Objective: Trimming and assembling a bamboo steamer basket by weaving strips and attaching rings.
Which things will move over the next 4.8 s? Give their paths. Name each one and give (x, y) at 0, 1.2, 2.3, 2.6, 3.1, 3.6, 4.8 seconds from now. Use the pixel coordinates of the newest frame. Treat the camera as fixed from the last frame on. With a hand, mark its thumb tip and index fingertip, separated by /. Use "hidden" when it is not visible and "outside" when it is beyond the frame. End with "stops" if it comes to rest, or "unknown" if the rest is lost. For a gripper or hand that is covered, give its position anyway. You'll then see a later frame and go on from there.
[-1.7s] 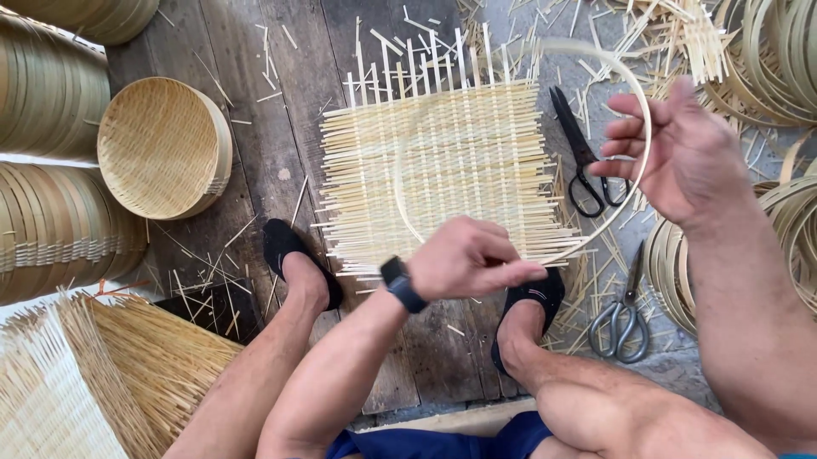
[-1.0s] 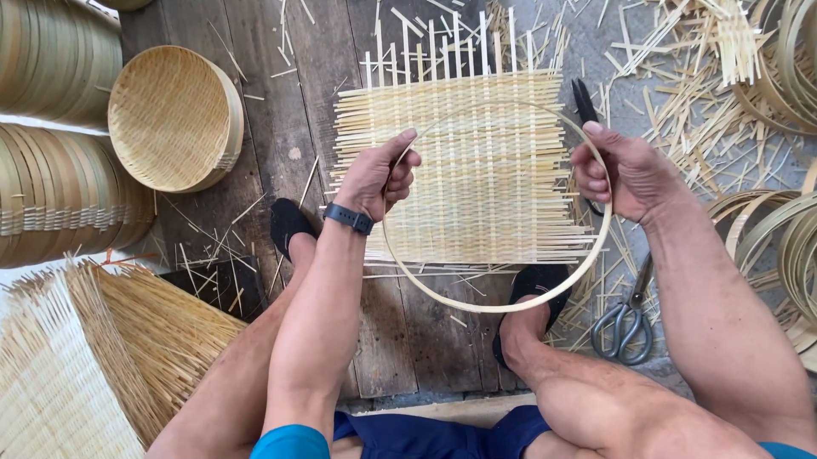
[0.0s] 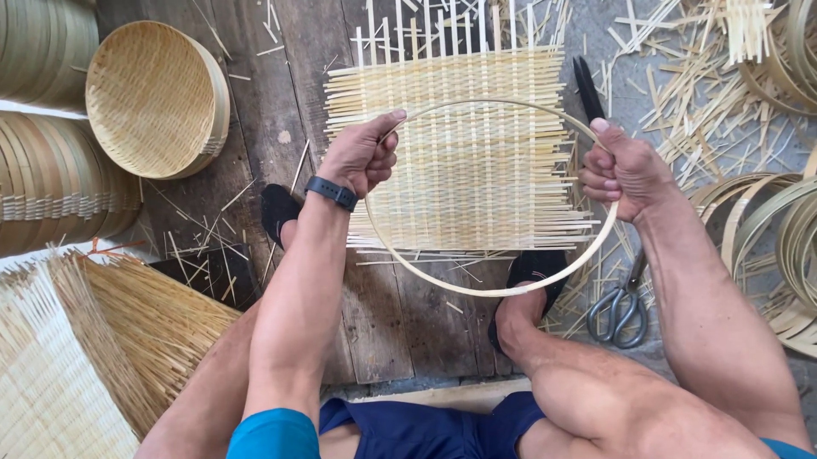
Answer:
thin bamboo ring: (492, 196) (495, 182) (454, 156) (454, 157) (456, 160) (460, 159) (464, 143)
woven bamboo mat: (449, 150) (449, 150) (449, 150) (449, 150) (449, 150) (449, 150) (459, 136)
left hand: (400, 113)/(390, 142) (369, 161)/(384, 190) (368, 167)/(361, 160) (367, 167)/(361, 160) (371, 167)/(366, 162) (376, 166)/(371, 163) (439, 61)/(437, 61)
right hand: (603, 120)/(614, 160) (589, 99)/(590, 132) (539, 155)/(544, 138) (539, 156)/(545, 142) (540, 158)/(548, 146) (538, 158)/(547, 147) (427, 237)/(424, 186)

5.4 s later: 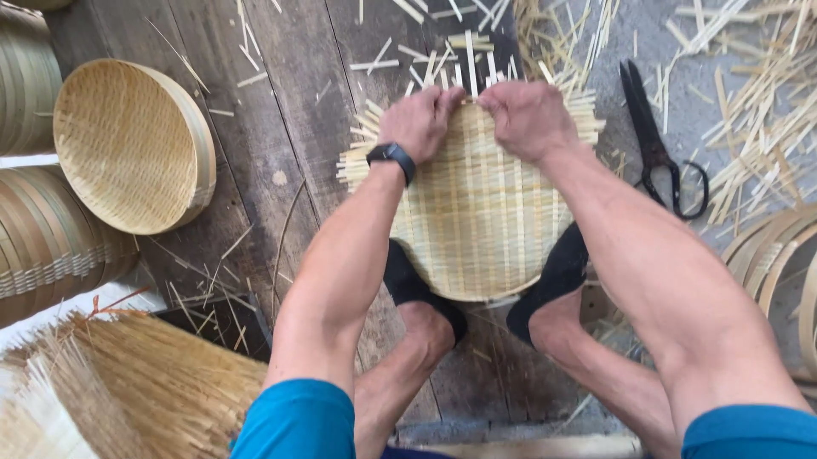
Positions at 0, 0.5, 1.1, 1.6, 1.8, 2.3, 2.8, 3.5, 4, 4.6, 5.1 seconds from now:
thin bamboo ring: (480, 199) (476, 208) (481, 217) (480, 216) (477, 194) (456, 191) (485, 175) (493, 229) (489, 229) (472, 224) (484, 226)
woven bamboo mat: (477, 195) (476, 206) (475, 221) (473, 219) (477, 194) (456, 192) (486, 176) (494, 230) (491, 230) (473, 225) (485, 227)
round wooden mold with two handles: hidden hidden hidden hidden hidden hidden hidden (493, 229) (489, 229) (472, 224) (484, 226)
large black scissors: (654, 150) (654, 150) (654, 150) (654, 150) (654, 150) (654, 150) (648, 153) (641, 156) (640, 201) (595, 184) (580, 180)
left hand: (459, 88)/(443, 111) (457, 97)/(443, 124) (392, 111)/(392, 113) (373, 150)/(385, 167) (345, 159)/(365, 159) (358, 207)/(357, 205) (313, 210)/(343, 199) (493, 265)/(488, 175) (491, 276)/(513, 191) (526, 248)/(468, 182) (521, 257)/(499, 180)
right hand: (479, 101)/(487, 108) (539, 115)/(552, 160) (402, 113)/(419, 123) (420, 129)/(434, 111) (580, 141)/(591, 120) (580, 221)/(587, 206) (662, 176)/(625, 181) (634, 202)/(661, 185) (623, 245)/(631, 235) (594, 212)/(639, 191) (601, 190)/(623, 188)

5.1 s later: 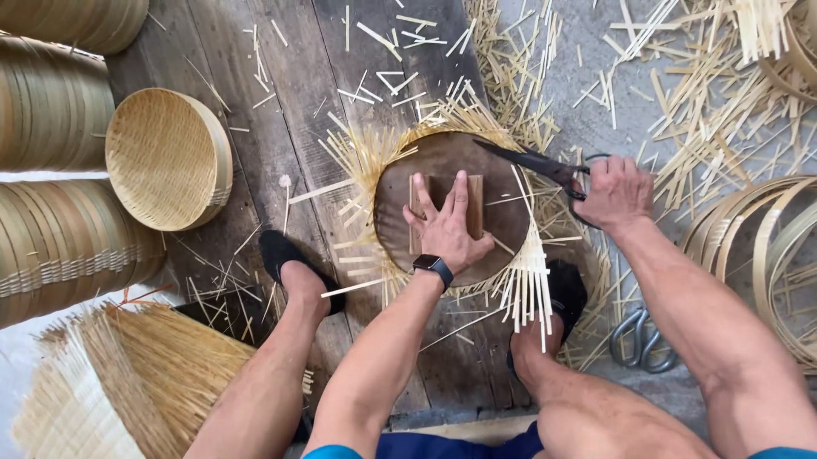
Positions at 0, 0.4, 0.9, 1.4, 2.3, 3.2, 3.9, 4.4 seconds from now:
large black scissors: (551, 170) (572, 163) (561, 161) (548, 157) (541, 170) (557, 162) (525, 158) (524, 154)
left hand: (490, 238)/(460, 167) (479, 251)/(471, 177) (463, 261)/(481, 190) (450, 256)/(483, 203) (456, 251)/(487, 217) (482, 253)/(428, 191) (469, 274)/(447, 197) (499, 237)/(438, 186)
right hand: (576, 179)/(599, 175) (594, 175)/(612, 180) (587, 166)/(604, 171) (570, 168)/(592, 167) (562, 197)/(590, 171) (585, 176)/(603, 173) (560, 171)/(586, 157) (563, 167)/(576, 146)

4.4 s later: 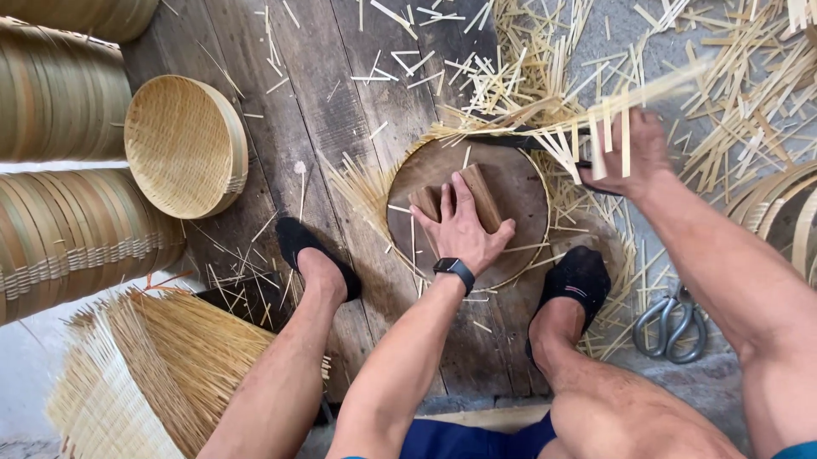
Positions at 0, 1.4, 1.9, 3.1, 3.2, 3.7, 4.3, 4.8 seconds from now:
large black scissors: (543, 144) (548, 145) (535, 148) (531, 146) (538, 156) (663, 169) (671, 64) (629, 141)
left hand: (516, 229)/(453, 177) (476, 258)/(493, 193) (474, 256)/(499, 209) (452, 266)/(477, 261) (452, 268)/(471, 266) (451, 270)/(467, 271) (456, 276)/(469, 268) (465, 132)/(460, 137)
right hand: (584, 157)/(598, 134) (588, 159)/(606, 138) (584, 164)/(601, 135) (563, 166)/(585, 132) (576, 165)/(601, 153) (653, 185)/(688, 197) (645, 91)/(691, 103) (554, 199)/(566, 186)

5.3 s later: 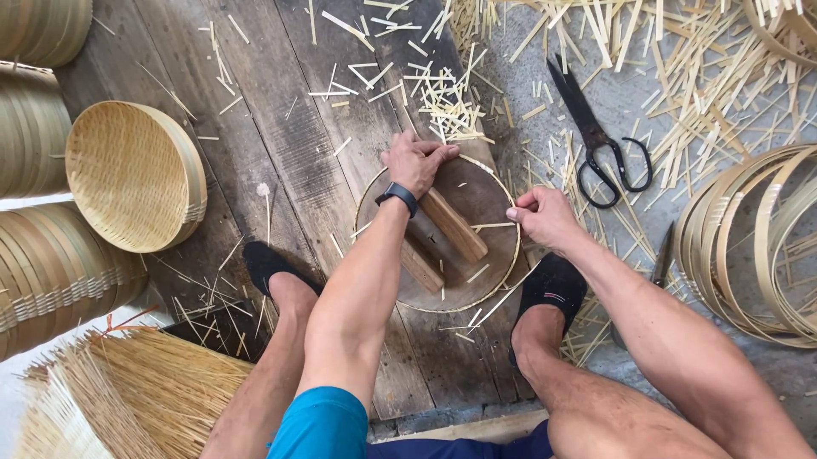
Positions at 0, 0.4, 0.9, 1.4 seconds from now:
left hand: (458, 152)/(442, 149) (354, 195)/(351, 199) (361, 223)/(354, 226) (377, 265)/(380, 271)
right hand: (508, 213)/(516, 209) (505, 241)/(519, 228) (509, 247)/(522, 239) (513, 245)/(519, 236)

